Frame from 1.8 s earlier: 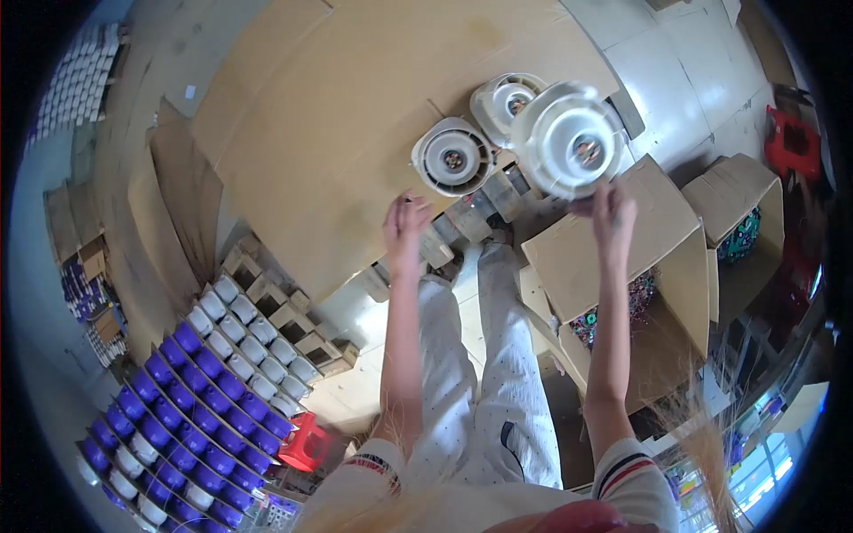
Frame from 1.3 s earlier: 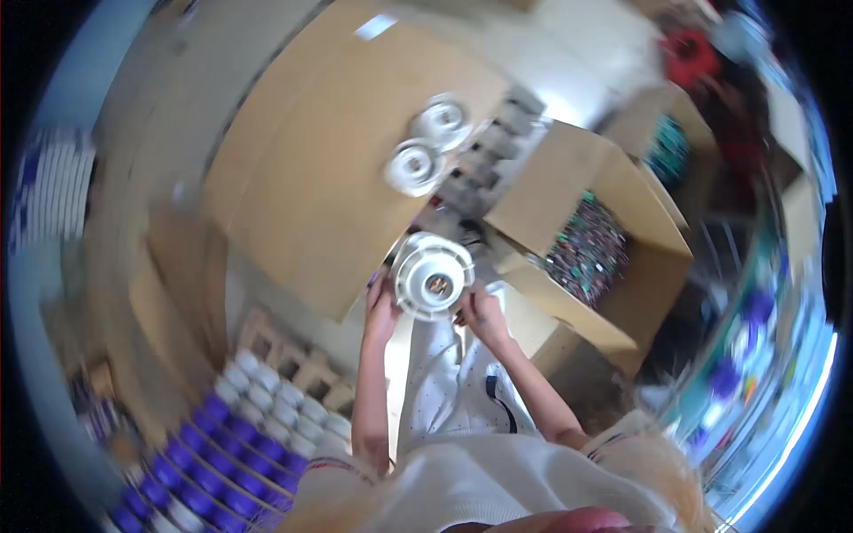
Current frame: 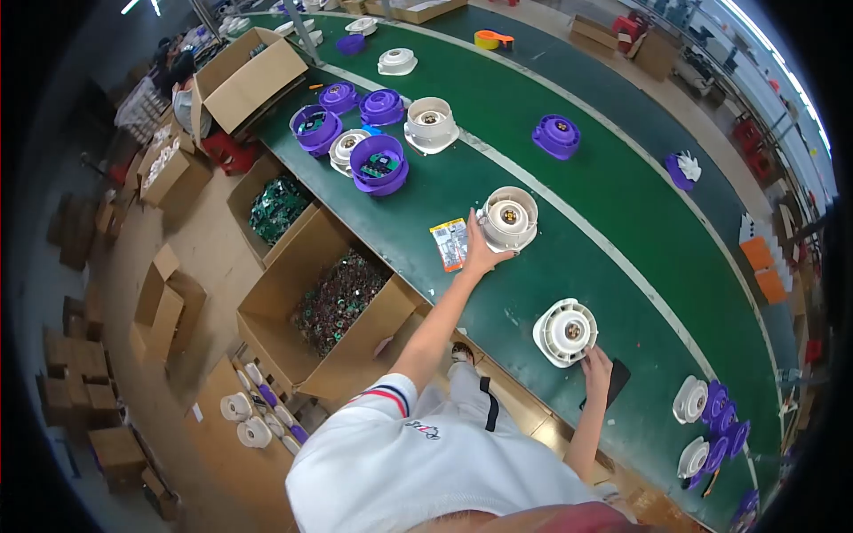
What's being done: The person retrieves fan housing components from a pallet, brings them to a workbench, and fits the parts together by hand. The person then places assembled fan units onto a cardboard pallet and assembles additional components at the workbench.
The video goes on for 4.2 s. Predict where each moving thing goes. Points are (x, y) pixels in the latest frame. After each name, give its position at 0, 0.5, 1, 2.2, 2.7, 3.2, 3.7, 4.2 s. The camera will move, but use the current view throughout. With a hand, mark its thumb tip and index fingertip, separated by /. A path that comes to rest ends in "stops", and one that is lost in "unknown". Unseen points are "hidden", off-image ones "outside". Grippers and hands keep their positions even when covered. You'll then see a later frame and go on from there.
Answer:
assembled white fan unit: (508, 220) (511, 202) (513, 208) (499, 208) (492, 195) (415, 184) (320, 258) (247, 405)
white fan base with motor and wires: (431, 132) (431, 132) (431, 132) (431, 132) (431, 132) (430, 128) (434, 130) (464, 159)
white fan housing ring: (429, 117) (429, 117) (429, 117) (429, 117) (429, 117) (428, 116) (435, 119) (458, 149)
left hand: (512, 255)/(470, 212) (518, 238)/(479, 197) (516, 241)/(480, 201) (513, 245)/(478, 207) (510, 236)/(471, 202) (442, 226)/(386, 209) (359, 284)/(301, 296) (281, 400)/(250, 427)
right hand: (588, 348)/(587, 342) (612, 313)/(610, 312) (540, 212)/(542, 208) (529, 203)/(532, 203) (531, 183)/(526, 185) (431, 146)/(461, 115) (425, 143)/(451, 118) (450, 180)/(468, 148)

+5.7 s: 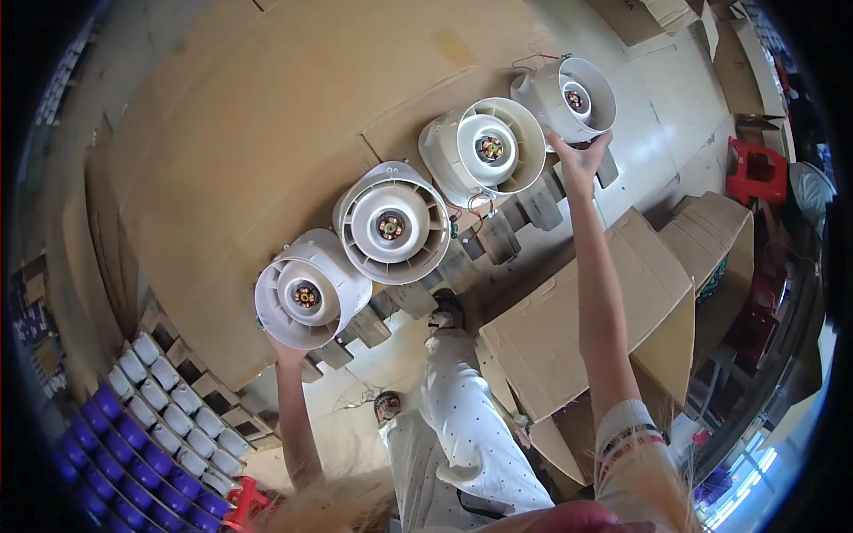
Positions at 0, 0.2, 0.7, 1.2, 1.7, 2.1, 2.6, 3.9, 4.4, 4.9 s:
white fan base with motor and wires: (560, 97) (557, 98) (553, 100) (553, 100) (553, 100) (553, 100) (553, 100) (588, 163) (584, 213) (536, 207)
white fan housing ring: (580, 99) (578, 99) (572, 95) (572, 95) (572, 95) (572, 95) (572, 95) (607, 167) (610, 224) (551, 223)
large cardboard sheet: (313, 133) (313, 133) (313, 133) (313, 133) (313, 133) (313, 133) (313, 133) (313, 133) (369, 82) (366, 83)
left hand: (325, 324)/(273, 287) (317, 312)/(275, 284) (326, 313)/(287, 289) (327, 315)/(296, 292) (327, 327)/(278, 302) (388, 430)/(361, 406) (449, 477)/(444, 448) (614, 108)/(587, 107) (598, 117)/(590, 109) (590, 136)/(577, 127)
right hand: (550, 132)/(594, 113) (545, 131)/(592, 108) (558, 165)/(588, 143) (515, 193)/(513, 180) (526, 218)/(518, 207) (535, 356)/(525, 344) (551, 492)/(548, 483) (627, 186)/(607, 185) (612, 244)/(599, 232) (533, 215)/(531, 216)

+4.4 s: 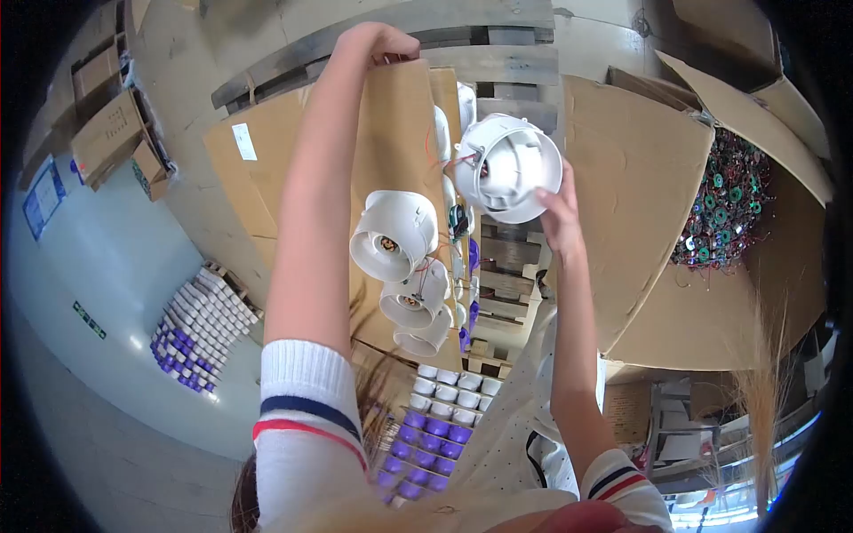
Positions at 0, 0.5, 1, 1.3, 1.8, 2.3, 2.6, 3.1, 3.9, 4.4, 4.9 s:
white fan base with motor and wires: (501, 164) (510, 141) (508, 133) (508, 133) (502, 143) (506, 167) (499, 186) (515, 449) outside (704, 523) (707, 518)
white fan housing ring: (513, 171) (517, 162) (528, 142) (528, 142) (528, 154) (488, 185) (492, 240) (473, 496) outside outside outside
large cardboard sheet: (349, 200) (352, 198) (339, 203) (338, 201) (342, 202) (344, 200) (327, 225) stops
left hand: (413, 59)/(400, 69) (431, 88)/(425, 82) (412, 85)/(419, 71) (411, 83)/(418, 69) (417, 83)/(422, 70) (438, 80)/(443, 61) (456, 163)/(452, 137) (471, 431)/(471, 403) outside (699, 528)/(705, 520) outside/(716, 530)
right hand: (531, 191)/(543, 151) (503, 166)/(507, 162) (435, 115)/(438, 110) (424, 109)/(427, 102) (515, 122)/(526, 104) (506, 158)/(519, 137) (510, 204)/(518, 175) (527, 436)/(562, 412) outside (690, 528)/(697, 521) outside

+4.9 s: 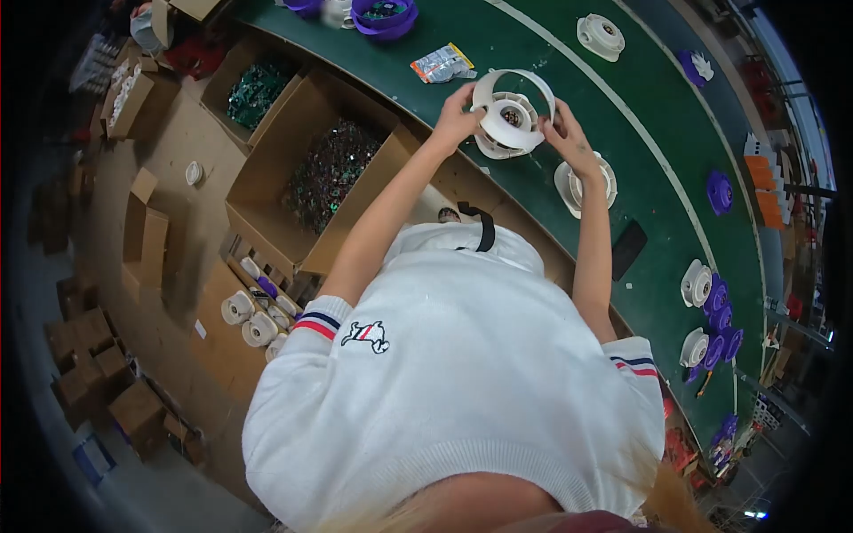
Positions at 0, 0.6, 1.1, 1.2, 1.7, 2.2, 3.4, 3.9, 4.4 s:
white fan base with motor and wires: (508, 127) (508, 127) (508, 127) (508, 127) (501, 126) (500, 134) (236, 254) stops
white fan housing ring: (513, 108) (529, 118) (512, 123) (511, 123) (507, 120) (497, 125) (194, 264) (204, 251) (207, 247)
left hand: (486, 110)/(488, 89) (502, 142)/(513, 145) (494, 145)/(503, 147) (494, 144)/(503, 147) (479, 138)/(480, 145) (482, 121)/(465, 123) (215, 267)/(221, 262) (215, 255)/(223, 255) (211, 260)/(214, 262)
right hand: (545, 118)/(542, 108) (505, 131)/(511, 126) (492, 128)/(498, 123) (491, 129)/(498, 124) (508, 118)/(518, 113) (534, 108)/(518, 112) (222, 243)/(228, 228) stops

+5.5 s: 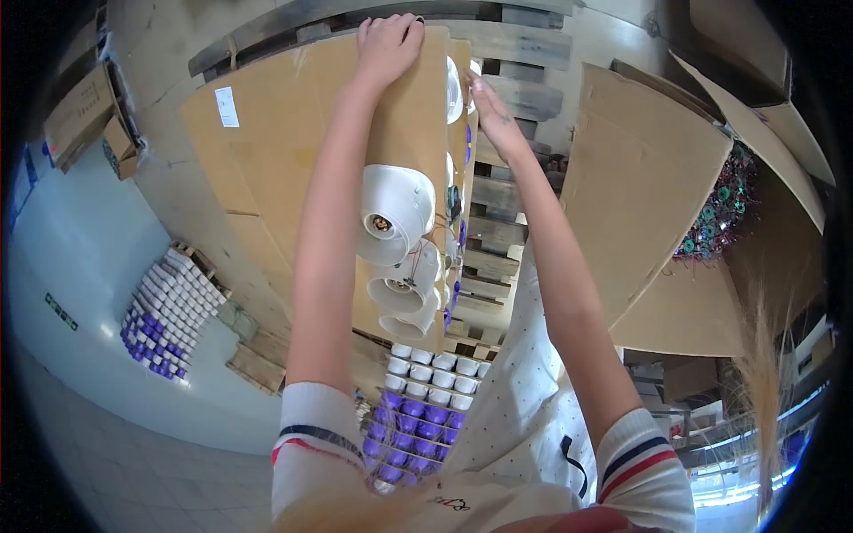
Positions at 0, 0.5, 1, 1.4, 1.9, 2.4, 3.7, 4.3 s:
large cardboard sheet: (313, 180) (313, 274) (313, 274) (313, 274) hidden hidden hidden hidden
white fan base with motor: (695, 465) (695, 465) (695, 465) (695, 465) (695, 465) (695, 465) (671, 475) (669, 471)
white fan base with motor: outside outside outside outside outside outside (728, 492) (714, 504)
purple fan housing ring: outside outside outside outside outside outside outside (692, 516)
left hand: (417, 25)/(413, 25) (486, 356)/(485, 331) (603, 499)/(611, 483) (638, 491)/(647, 475) (673, 505)/(681, 494) (689, 494)/(696, 490) (729, 464)/(735, 467) (724, 483)/(727, 481)
right hand: (466, 92)/(463, 73) (709, 365)/(700, 320) (647, 495)/(650, 483) (620, 509)/(625, 502) (636, 517)/(641, 513) (652, 503)/(655, 501) (671, 493)/(673, 493) (689, 495)/(692, 495)

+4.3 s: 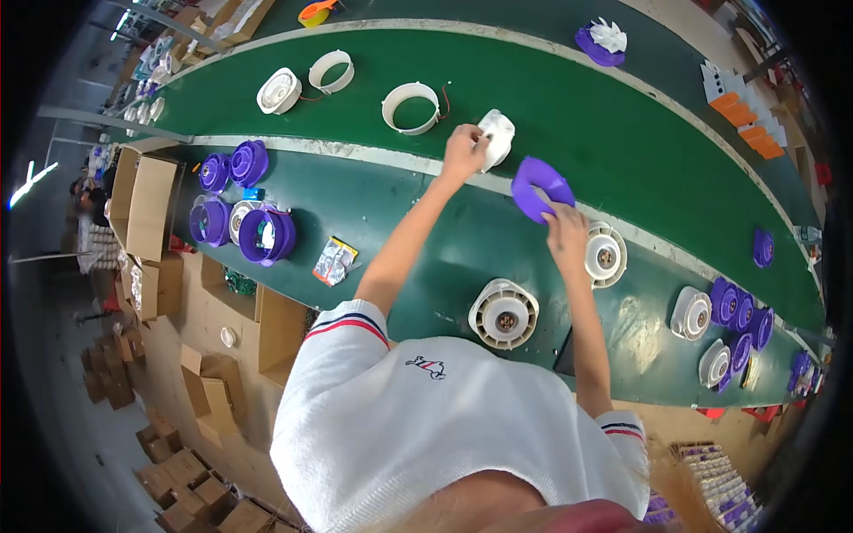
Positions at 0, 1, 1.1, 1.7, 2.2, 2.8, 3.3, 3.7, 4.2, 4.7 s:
white fan base with motor: (493, 139) (426, 229) (426, 229) (427, 228) (420, 228) (418, 229) (420, 228) (420, 228) (420, 228) hidden
purple fan housing ring: (542, 189) (638, 298) stops
white fan housing ring: (411, 108) (411, 108) (417, 114) (415, 248) (409, 231) (412, 229) (416, 227) (416, 227) (416, 227) hidden
white fan housing ring: (332, 72) (332, 72) (332, 72) (332, 72) (332, 72) (332, 72) (332, 72) (411, 82) (432, 144) (468, 212)
white fan base with red wire: (279, 91) (279, 91) (279, 91) (279, 91) (279, 91) (279, 91) (279, 91) (346, 96) (389, 141) (412, 202)
left hand: (486, 141)/(480, 136) (395, 234)/(397, 230) (394, 234)/(396, 228) (385, 231)/(395, 226) (387, 234)/(392, 225) (384, 236)/(386, 242) (332, 134)/(313, 116) (332, 100)/(327, 96) (316, 142)/(333, 135) (312, 261)/(340, 239)
right hand: (552, 218)/(552, 207) (444, 143)/(437, 123) (439, 137)/(431, 120) (431, 209)/(437, 217) (421, 201)/(433, 199) (422, 201)/(436, 202) (403, 129)/(408, 118) (392, 89)/(390, 80) (365, 100)/(375, 95) (394, 212)/(393, 199)

